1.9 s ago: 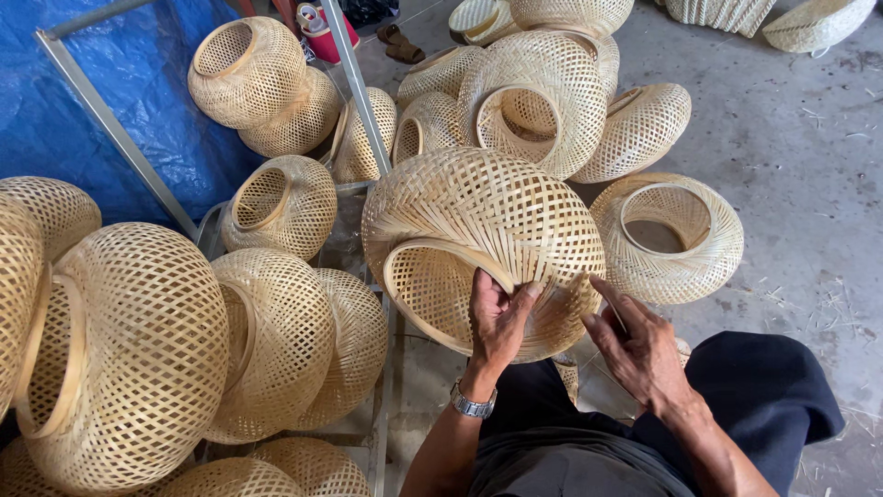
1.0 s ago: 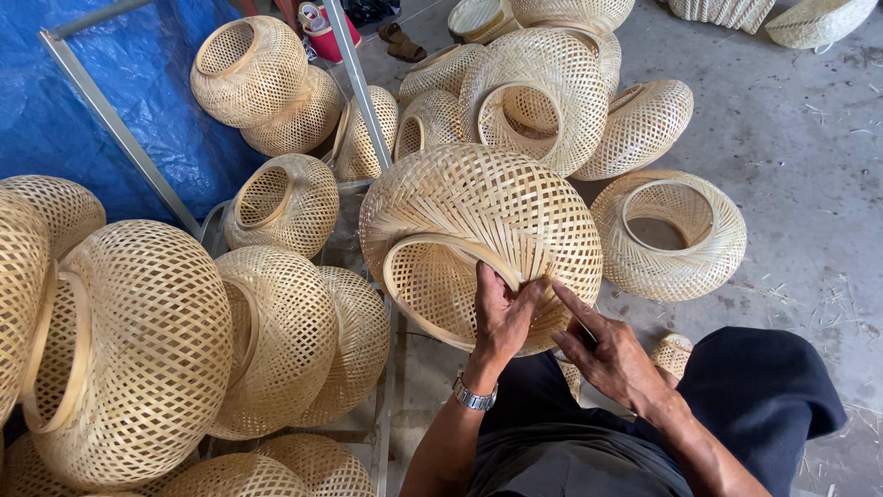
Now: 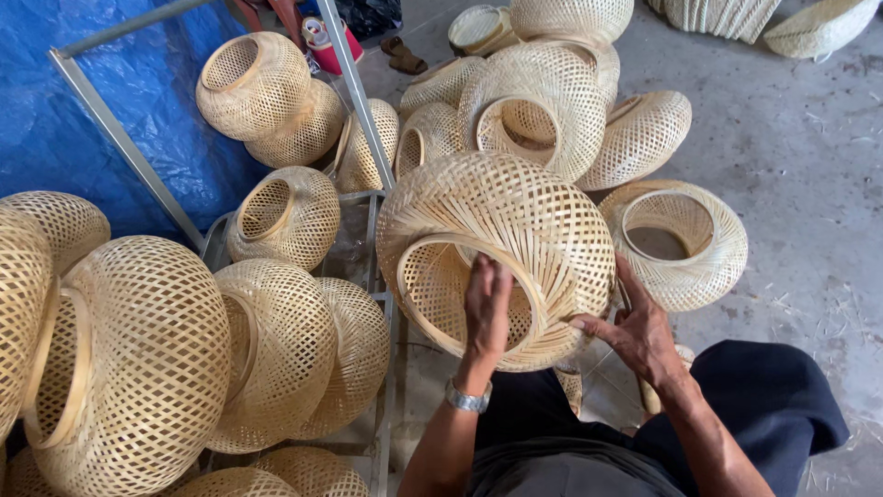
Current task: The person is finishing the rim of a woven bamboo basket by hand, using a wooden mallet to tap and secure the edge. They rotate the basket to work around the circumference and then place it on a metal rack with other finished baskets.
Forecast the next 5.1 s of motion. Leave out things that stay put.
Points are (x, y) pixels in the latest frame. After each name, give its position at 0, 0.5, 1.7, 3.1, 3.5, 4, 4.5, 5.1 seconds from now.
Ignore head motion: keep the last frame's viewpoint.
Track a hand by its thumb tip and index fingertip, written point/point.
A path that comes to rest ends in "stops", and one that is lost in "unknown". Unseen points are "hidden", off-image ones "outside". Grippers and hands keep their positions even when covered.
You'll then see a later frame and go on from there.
round woven bamboo basket: (495, 257) (479, 243) (484, 257) (488, 256) (494, 259) (501, 260) stops
knife with wooden handle: (643, 366) (640, 371) (585, 317) (634, 395) (609, 390) (614, 390) stops
left hand: (504, 269)/(513, 263) (495, 250)/(501, 233) (530, 289)/(534, 277) (529, 294)/(515, 259) (545, 302)/(538, 281) stops
right hand: (573, 330)/(613, 251) (590, 306)/(612, 265) (551, 307)/(566, 250) (612, 331)/(596, 325) (575, 332)/(571, 324) (571, 328)/(573, 327) (570, 339)/(575, 319) (574, 321)/(566, 314)

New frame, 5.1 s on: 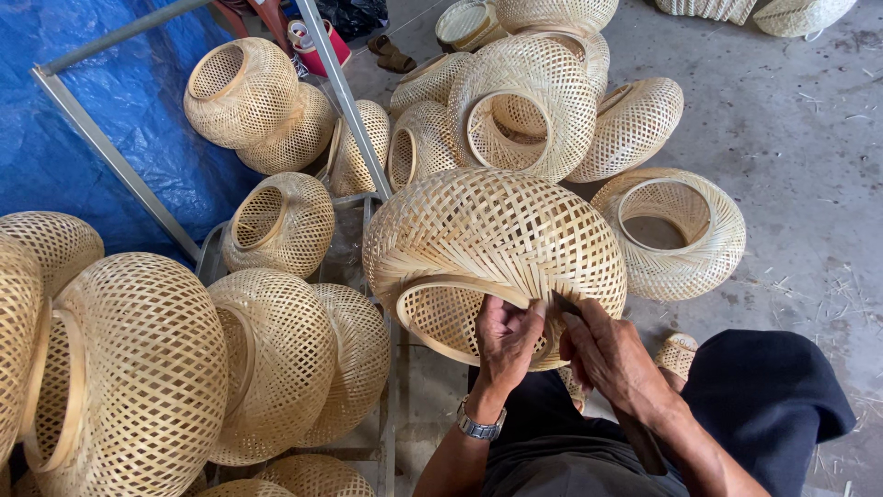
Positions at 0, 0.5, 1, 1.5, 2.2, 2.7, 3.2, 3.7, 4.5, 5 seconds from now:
knife with wooden handle: (617, 393) (618, 389) (618, 390) (621, 394) (609, 386) (606, 387) (621, 392) (618, 389) (611, 384) (626, 372)
left hand: (540, 309)/(530, 285) (540, 306)/(534, 294) (541, 305)/(534, 291) (543, 301)/(537, 301) (552, 302)/(548, 295) (555, 302)/(551, 298) (549, 309)/(542, 292) (551, 307)/(544, 292) (560, 311)/(552, 292) (556, 313)/(545, 288)
right hand: (568, 323)/(560, 316) (566, 316)/(563, 326) (568, 318)/(560, 323) (569, 321)/(564, 328) (573, 332)/(581, 326) (571, 338)/(576, 328) (574, 325)/(570, 318) (576, 323)/(578, 333) (578, 332)/(586, 324) (573, 309)/(566, 309)

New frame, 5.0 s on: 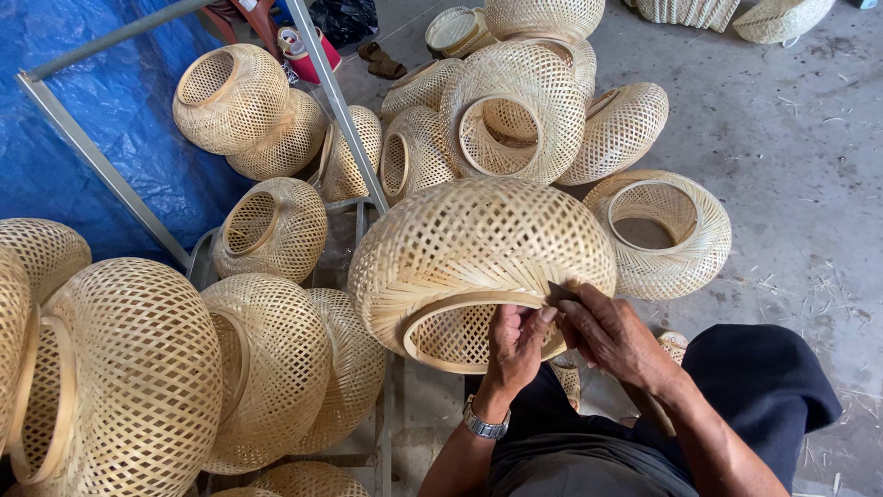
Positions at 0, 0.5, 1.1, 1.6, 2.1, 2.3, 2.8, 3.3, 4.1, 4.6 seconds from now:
round woven bamboo basket: (481, 271) (474, 273) (472, 282) (464, 286) (468, 276) (468, 276) (473, 271) (478, 272) stops
knife with wooden handle: (621, 370) (603, 372) (601, 377) (598, 365) (587, 352) (586, 356) (592, 374) (606, 353) (589, 327) (594, 320)
left hand: (551, 313)/(540, 289) (548, 311)/(538, 293) (553, 308)/(550, 295) (549, 313)/(541, 296) (532, 317)/(523, 294) (526, 317)/(517, 295) (520, 305)/(510, 289) (529, 314)/(521, 301) (545, 315)/(536, 304) (535, 314)/(533, 298)
right hand: (568, 309)/(561, 309) (568, 327)/(575, 321) (565, 329)/(576, 324) (570, 330)/(572, 316) (567, 329)/(570, 316) (558, 331)/(563, 321) (546, 355)/(534, 298) (564, 328)/(559, 305) (550, 307)/(567, 278) (547, 303)/(569, 275)

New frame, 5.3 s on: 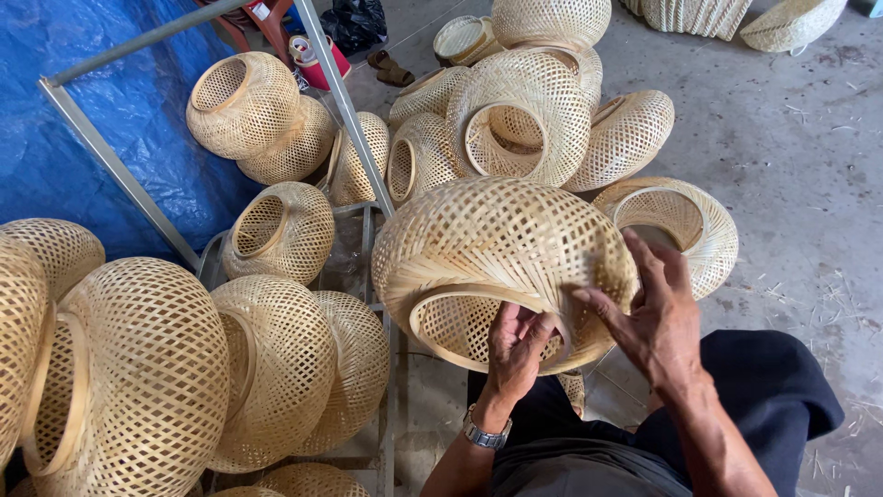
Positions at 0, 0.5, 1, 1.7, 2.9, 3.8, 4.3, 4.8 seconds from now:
round woven bamboo basket: (504, 272) (504, 262) (492, 262) (495, 266) (494, 263) (549, 269) (601, 235) (592, 265)
knife with wooden handle: (654, 366) (667, 367) (678, 363) (663, 348) (653, 334) (666, 377) (669, 398) (700, 390)
left hand: (549, 317)/(546, 289) (502, 255)/(501, 233) (521, 274)/(522, 249) (532, 289)/(532, 267) (565, 335)/(561, 324) (582, 258)/(586, 264) (427, 294)/(458, 266) (494, 311)/(530, 294)
right hand: (585, 296)/(626, 240) (608, 292)/(636, 245) (611, 320)/(614, 270) (567, 312)/(565, 259) (599, 307)/(637, 248) (654, 335)/(664, 287) (738, 302)/(684, 278) (652, 366)/(753, 262)

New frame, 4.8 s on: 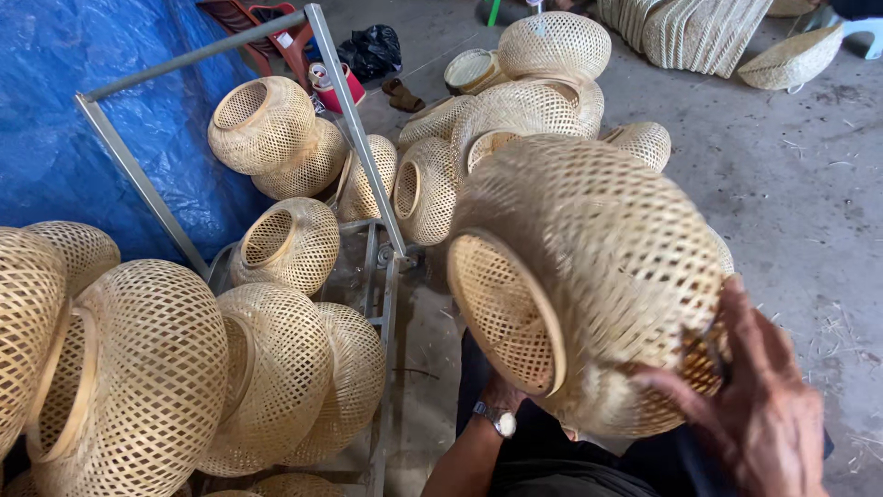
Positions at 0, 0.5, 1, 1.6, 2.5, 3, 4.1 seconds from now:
round woven bamboo basket: (589, 283) (615, 264) (605, 267) (633, 261) (650, 244) (587, 256) (525, 312)
knife with wooden handle: (696, 411) (732, 401) (671, 401) (678, 408) (686, 380) (663, 376) hidden
left hand: (495, 325)/(531, 311) (447, 326)/(472, 303) (481, 343)/(438, 315) (457, 308)/(471, 290) (463, 280)/(488, 268) (441, 316)/(465, 299) (592, 378)/(585, 352)
right hand: (641, 380)/(737, 281) (739, 337)/(740, 295) (706, 348)/(686, 344) (720, 341)/(690, 343) (701, 328)/(695, 298) (655, 340)/(676, 293) (651, 312)/(649, 296)

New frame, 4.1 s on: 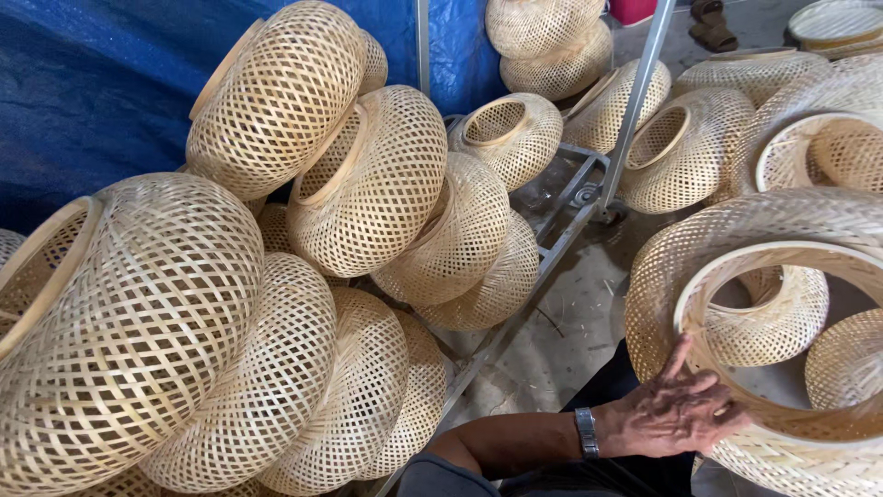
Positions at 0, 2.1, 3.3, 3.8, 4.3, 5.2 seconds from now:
round woven bamboo basket: (784, 338) (469, 124) stops
knife with wooden handle: hidden hidden (765, 342) (808, 377) (717, 427) (672, 399)
left hand: (726, 442)/(740, 414) (614, 186)/(604, 148) (578, 293)/(573, 266) (536, 304)/(514, 282) (535, 313)/(530, 326) (555, 338)/(552, 326)
right hand: (854, 429)/(860, 412) (768, 346)/(757, 342) (753, 326)/(743, 313) (806, 351)/(792, 342) (700, 404)/(690, 392) (657, 378)/(647, 368)

